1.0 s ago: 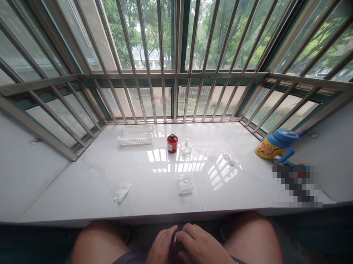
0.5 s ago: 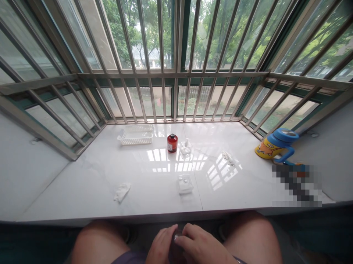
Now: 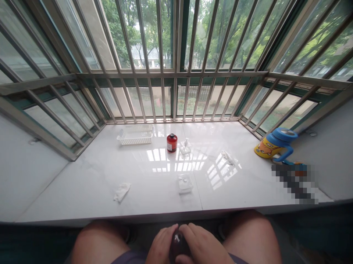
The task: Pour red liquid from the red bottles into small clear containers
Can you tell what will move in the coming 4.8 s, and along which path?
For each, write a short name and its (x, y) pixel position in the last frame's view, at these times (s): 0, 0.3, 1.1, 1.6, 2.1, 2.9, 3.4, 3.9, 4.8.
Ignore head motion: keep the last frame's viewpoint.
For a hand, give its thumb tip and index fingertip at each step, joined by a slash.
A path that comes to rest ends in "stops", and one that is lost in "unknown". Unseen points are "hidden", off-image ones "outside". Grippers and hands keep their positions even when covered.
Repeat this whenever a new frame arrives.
dark red bottle: (178, 246) (177, 247) (176, 247) (173, 239) (154, 219) (151, 199) (155, 191) (155, 191) (184, 221)
small black bottle cap: (178, 238) (178, 239) (175, 236) (198, 207) (213, 186) (217, 179) (220, 179) stops
left hand: (175, 254)/(178, 228) (172, 254)/(178, 228) (175, 260)/(177, 225) (176, 254)/(171, 220) (161, 226)/(153, 204) (159, 202)/(148, 187) (162, 195)/(151, 181) (162, 195)/(152, 182) (193, 233)/(179, 204)
right hand: (182, 260)/(179, 239) (184, 253)/(182, 244) (187, 250)/(175, 243) (198, 212)/(195, 203) (213, 188)/(210, 182) (216, 183)/(216, 183) (219, 181)/(220, 179) (223, 183)/(225, 184) (185, 239)/(189, 207)

